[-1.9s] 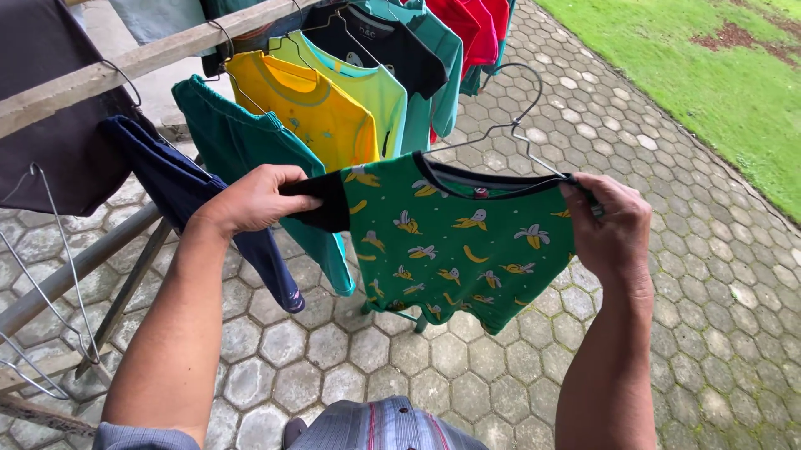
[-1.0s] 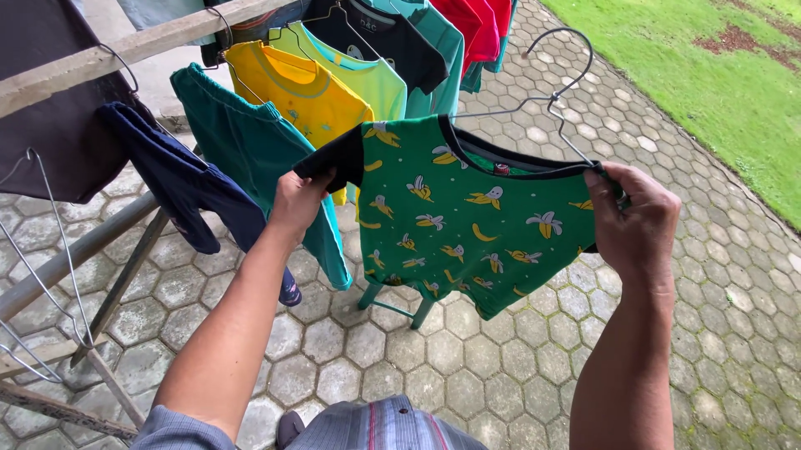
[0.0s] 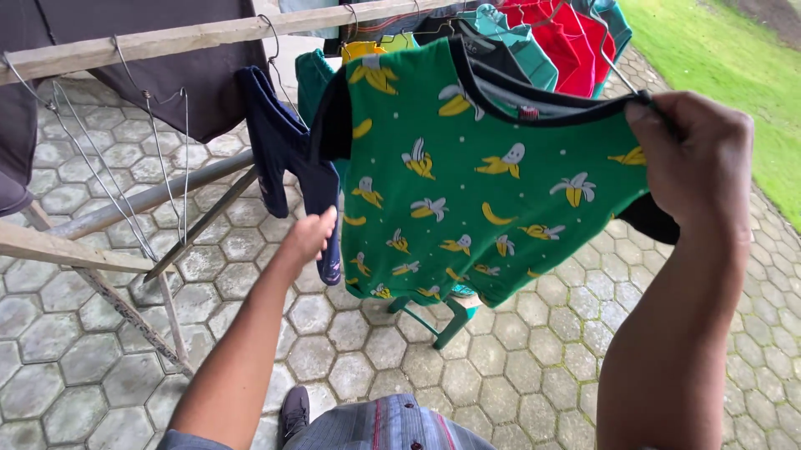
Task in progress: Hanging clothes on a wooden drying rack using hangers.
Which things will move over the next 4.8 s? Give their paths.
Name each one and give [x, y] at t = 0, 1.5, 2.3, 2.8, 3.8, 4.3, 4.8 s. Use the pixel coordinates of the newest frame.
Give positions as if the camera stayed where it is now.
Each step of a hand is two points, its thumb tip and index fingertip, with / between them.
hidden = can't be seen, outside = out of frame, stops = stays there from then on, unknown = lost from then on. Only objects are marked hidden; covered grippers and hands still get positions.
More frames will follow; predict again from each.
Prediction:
green banana-print shirt on hanger: [469, 181] [483, 225] [431, 226] [389, 259] [288, 194] [269, 186] [272, 187]
left hand: [332, 210]/[334, 232] [368, 146]/[359, 121] [358, 139]/[348, 147] [344, 174]/[309, 158] [293, 126]/[274, 99] [282, 136]/[267, 112] [292, 151]/[278, 136]
right hand: [632, 110]/[637, 111] [604, 178]/[606, 175] [550, 227]/[540, 221] [432, 226]/[428, 229] [303, 162]/[298, 154] [285, 174]/[286, 160] [317, 207]/[318, 184]

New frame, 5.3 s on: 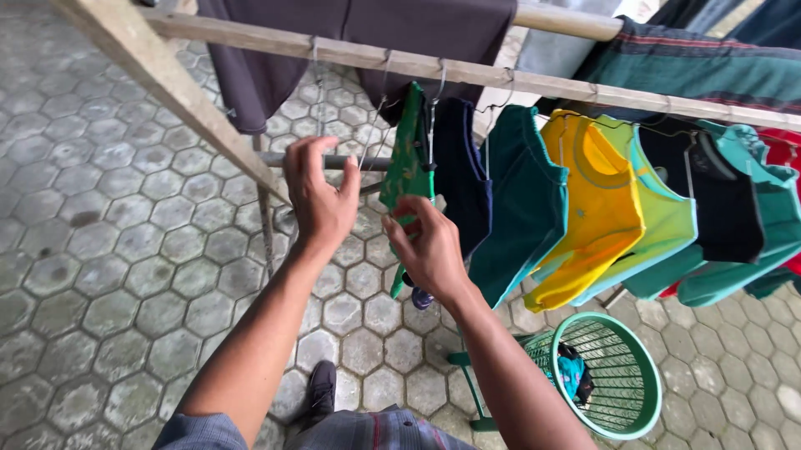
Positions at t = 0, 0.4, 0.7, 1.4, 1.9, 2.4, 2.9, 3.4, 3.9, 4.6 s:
green banana-print shirt on hanger: [408, 169] [408, 169] [408, 169] [408, 169] [400, 170] [407, 172] [406, 198] stops
navy pants on hanger: [463, 175] [463, 175] [463, 175] [463, 175] [449, 187] [455, 190] stops
plain teal pants on hanger: [519, 206] [519, 206] [519, 206] [519, 206] [519, 206] [519, 206] [505, 208] [520, 192] [535, 174] [549, 181]
yellow shirt on hanger: [595, 206] [595, 206] [595, 206] [595, 206] [595, 206] [595, 206] [595, 206] [595, 206] [595, 206] [581, 195]
silver wire hanger: [318, 112] [310, 126] [290, 119] [280, 121] [270, 143] stops
silver wire hanger: [373, 125] [364, 128] [345, 143] [341, 122] [330, 146] stops
left hand: [355, 162]/[339, 144] [323, 172]/[325, 193] [302, 167]/[313, 181] [296, 168]/[283, 167] [423, 213]/[405, 189] [439, 218]/[416, 181] [528, 277]/[517, 260] [546, 239]/[526, 241] [563, 230]/[543, 219] [564, 174]/[542, 152]
right hand: [389, 223]/[400, 209] [328, 198]/[359, 160] [330, 186]/[350, 152] [333, 200]/[341, 167] [474, 192]/[496, 177] [511, 211]/[523, 207] [529, 249]/[534, 252] [528, 257]/[528, 251] [547, 243]/[551, 244] [617, 171]/[621, 167]

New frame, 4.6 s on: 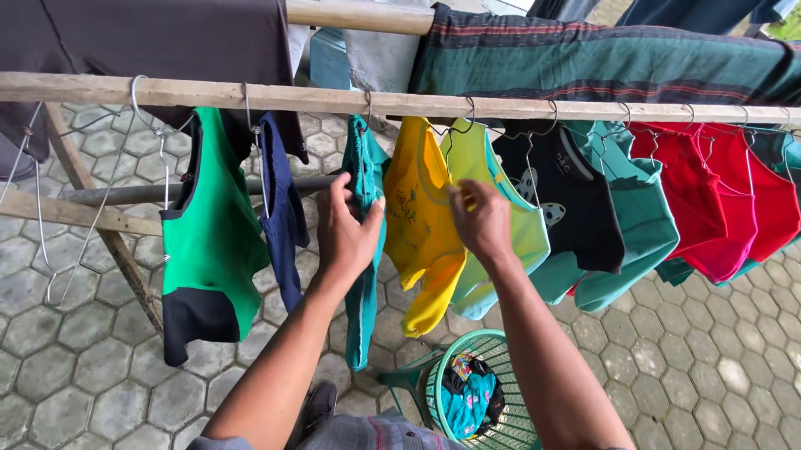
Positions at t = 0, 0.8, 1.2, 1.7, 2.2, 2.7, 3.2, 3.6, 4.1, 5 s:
turquoise floral pants: [467, 400] [467, 400] [467, 400] [467, 400] [467, 400] [467, 400] [467, 400] [467, 400] [466, 400] [473, 380]
lime green shirt on hanger: [507, 225] [473, 211] [470, 230] [480, 230] [471, 213] [463, 218] stops
left hand: [381, 202]/[354, 179] [515, 234]/[517, 222] [538, 227]/[518, 228] [535, 224]/[537, 210] [569, 236]/[567, 223] [583, 298]/[574, 275] [571, 289]/[566, 287] [520, 344]/[512, 340] [445, 399]/[445, 390] [450, 389]/[458, 372]
right hand: [452, 190]/[459, 184] [528, 238]/[532, 235] [537, 266]/[542, 258] [547, 267]/[549, 261] [607, 268]/[628, 274] [594, 284]/[594, 286] [591, 283]/[587, 287] [533, 335]/[530, 337] [457, 422]/[469, 420] [441, 388]/[440, 390]

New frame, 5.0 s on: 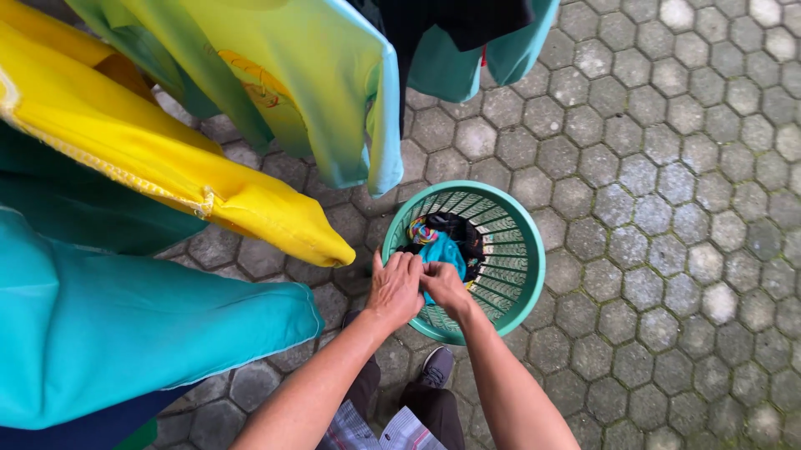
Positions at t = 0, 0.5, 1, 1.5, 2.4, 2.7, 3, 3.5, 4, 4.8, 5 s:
turquoise floral pants: [442, 257] [445, 270] [449, 284] [459, 292] [536, 343] [520, 347] [444, 340] [452, 365] [456, 412] outside outside
left hand: [419, 290]/[419, 266] [427, 292]/[422, 289] [436, 280]/[436, 261] [450, 265]/[437, 259] [456, 268]/[468, 258] [482, 271]/[478, 249] [513, 285]/[499, 254] [558, 266]/[552, 247] [535, 330]/[534, 270] unknown
right hand: [415, 275]/[416, 274] [422, 296]/[425, 272] [469, 273]/[461, 279] [519, 277]/[506, 284] [701, 407]/[637, 366] [662, 370]/[627, 330] [531, 309]/[533, 271] [493, 319]/[563, 289] [524, 367]/[539, 329] outside outside

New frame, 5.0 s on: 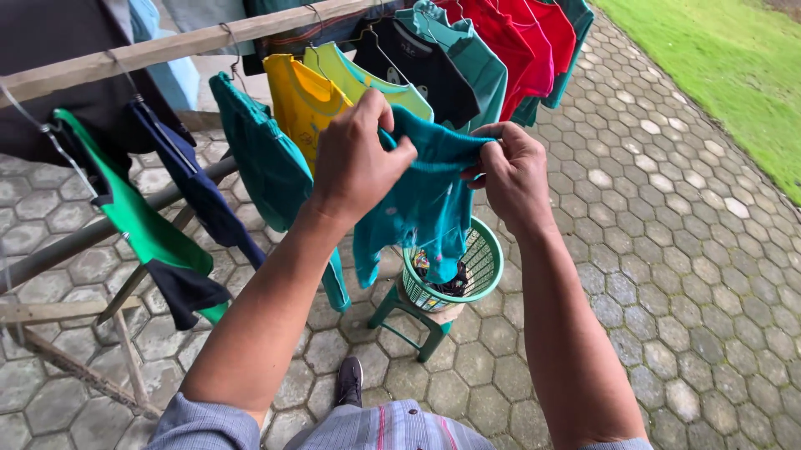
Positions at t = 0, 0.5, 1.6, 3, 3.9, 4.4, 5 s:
turquoise floral pants: [419, 200] [398, 291] [375, 263] [376, 302] [342, 302] [330, 317] [334, 325]
left hand: [408, 136]/[385, 120] [428, 225]/[421, 203] [355, 204]/[338, 215] [367, 260]/[361, 257] [342, 262]/[339, 255] [337, 294]/[340, 284] [337, 302]/[331, 291]
right hand: [490, 141]/[472, 135] [426, 193]/[431, 172] [432, 235]/[425, 223] [414, 255]/[407, 251] [373, 262]/[367, 262] [367, 280]/[363, 276] [360, 300]/[358, 300]

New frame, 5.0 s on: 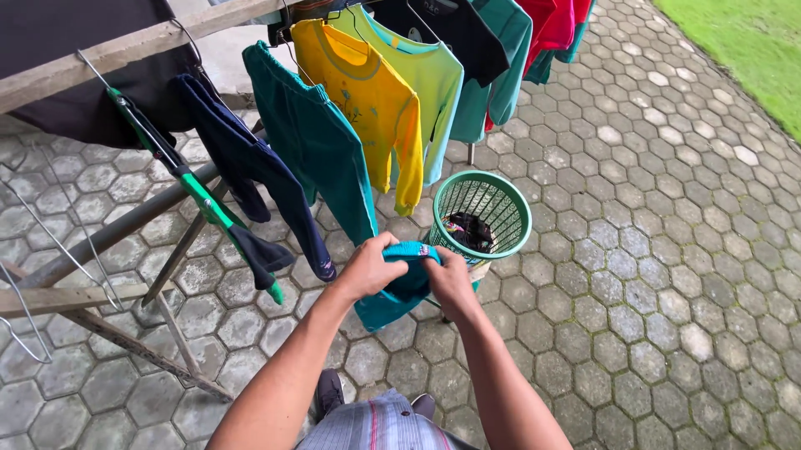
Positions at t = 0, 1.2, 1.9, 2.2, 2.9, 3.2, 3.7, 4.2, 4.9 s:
turquoise floral pants: [398, 285] [427, 274] [433, 255] [436, 250] [420, 259] [423, 263] [424, 255] [423, 246] [417, 242]
left hand: [402, 262]/[394, 252] [412, 241]/[411, 232] [439, 230]/[428, 220] [412, 223]/[422, 211] [415, 227]/[415, 217] [429, 226]/[431, 224] [414, 223]/[413, 215] [432, 221]/[427, 220] [424, 201]/[431, 200]
right hand: [419, 261]/[416, 262] [459, 236]/[444, 231] [465, 232]/[465, 218] [469, 233]/[469, 214] [450, 235]/[442, 224] [446, 244]/[442, 240] [446, 231]/[439, 224] [455, 223]/[449, 223] [437, 233]/[435, 225]

